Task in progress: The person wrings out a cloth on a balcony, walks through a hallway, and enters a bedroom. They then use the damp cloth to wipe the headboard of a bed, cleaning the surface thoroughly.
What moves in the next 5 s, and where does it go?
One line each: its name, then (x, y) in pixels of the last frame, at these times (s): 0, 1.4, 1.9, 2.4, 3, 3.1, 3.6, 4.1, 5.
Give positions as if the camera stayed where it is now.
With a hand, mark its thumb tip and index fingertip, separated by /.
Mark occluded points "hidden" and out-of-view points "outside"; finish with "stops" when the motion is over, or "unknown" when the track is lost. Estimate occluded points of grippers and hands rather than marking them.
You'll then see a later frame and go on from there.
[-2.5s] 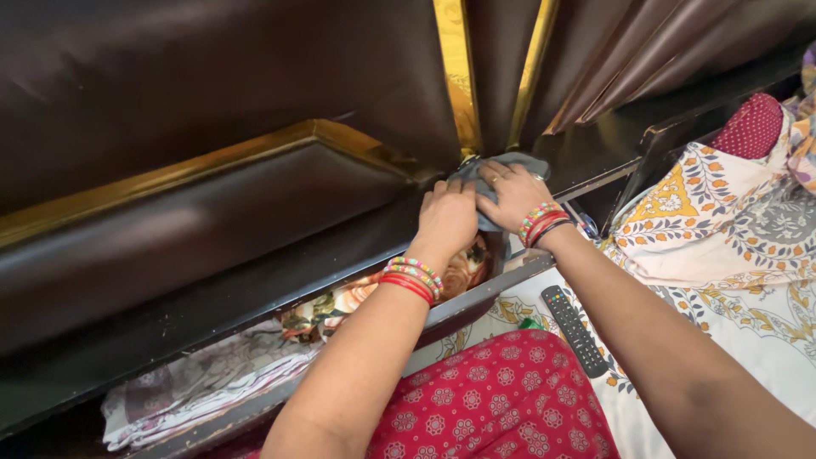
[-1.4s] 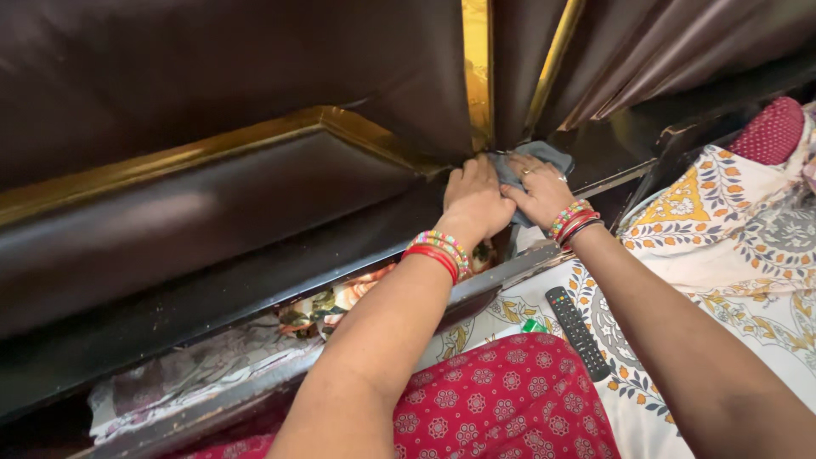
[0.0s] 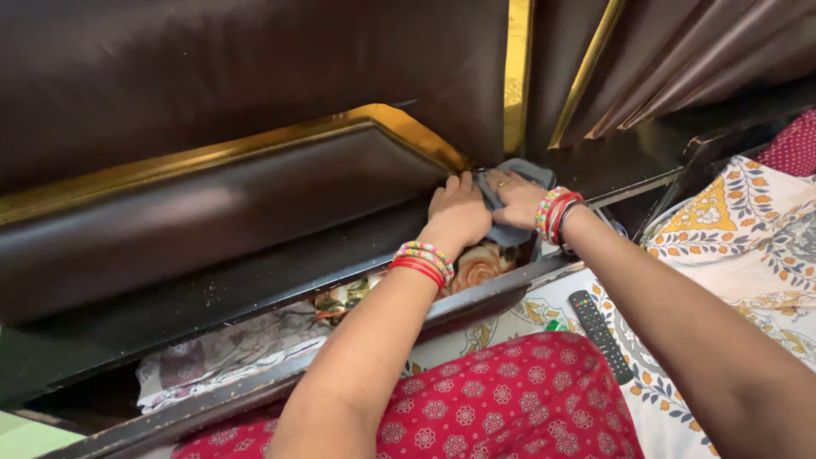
grey and yellow cloth: (507, 194) (512, 189) (564, 176) (541, 191) (468, 92) (476, 44) (476, 100) outside (259, 176)
left hand: (480, 212)/(475, 192) (501, 208)/(484, 179) (570, 209)/(544, 174) (523, 228)/(527, 198) (458, 130)/(467, 90) (461, 73)/(469, 4) (466, 129)/(500, 80) outside (229, 194)/(212, 148)
right hand: (493, 218)/(491, 182) (495, 206)/(501, 163) (553, 200)/(561, 158) (526, 214)/(535, 172) (484, 144)/(498, 83) (483, 93)/(505, 15) (478, 136)/(504, 77) outside (303, 198)/(277, 148)

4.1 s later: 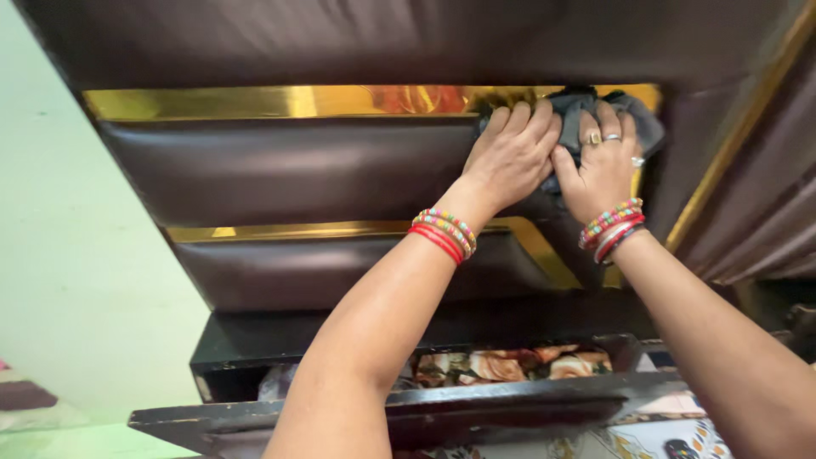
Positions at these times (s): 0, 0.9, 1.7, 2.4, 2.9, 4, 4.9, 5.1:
grey and yellow cloth: (574, 134) (429, 246) (527, 250) (376, 255) (258, 262) (310, 263) (240, 265) (260, 272)
left hand: (552, 155)/(551, 118) (410, 252)/(415, 221) (522, 264)/(526, 255) (335, 259)/(351, 232) (209, 256)/(211, 233) (266, 260)/(270, 240) (210, 287)/(177, 279) (257, 284)/(220, 298)
right hand: (556, 150)/(584, 113) (447, 271)/(443, 232) (501, 289)/(541, 249) (374, 311)/(390, 241) (306, 306)/(266, 247) (334, 301)/(340, 243) (272, 318)/(235, 264) (291, 321)/(254, 271)

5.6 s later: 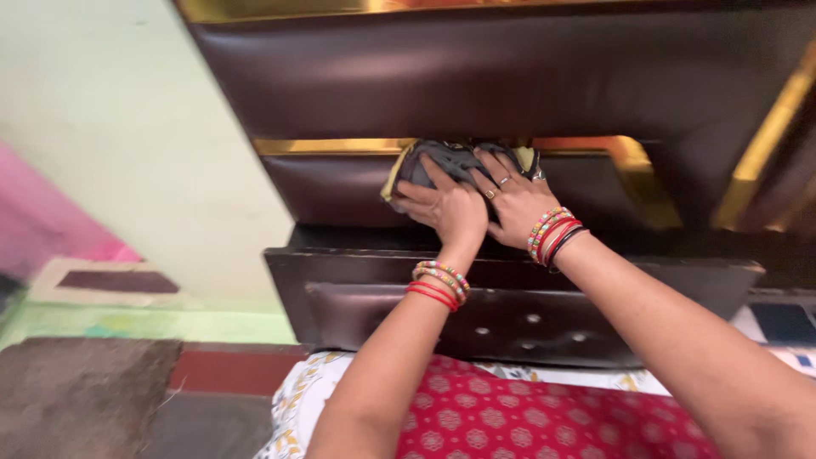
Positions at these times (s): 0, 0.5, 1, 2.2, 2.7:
grey and yellow cloth: (456, 170) (606, 173) (690, 209) (802, 231) (676, 232)
left hand: (461, 181)/(419, 161) (615, 207)/(611, 164) (678, 226)/(692, 209) (802, 256)/(793, 251) (650, 247)/(655, 250)
right hand: (488, 222)/(473, 168) (599, 244)/(628, 190) (655, 251)/(691, 222) (799, 235)/(777, 239) (666, 231)/(687, 261)

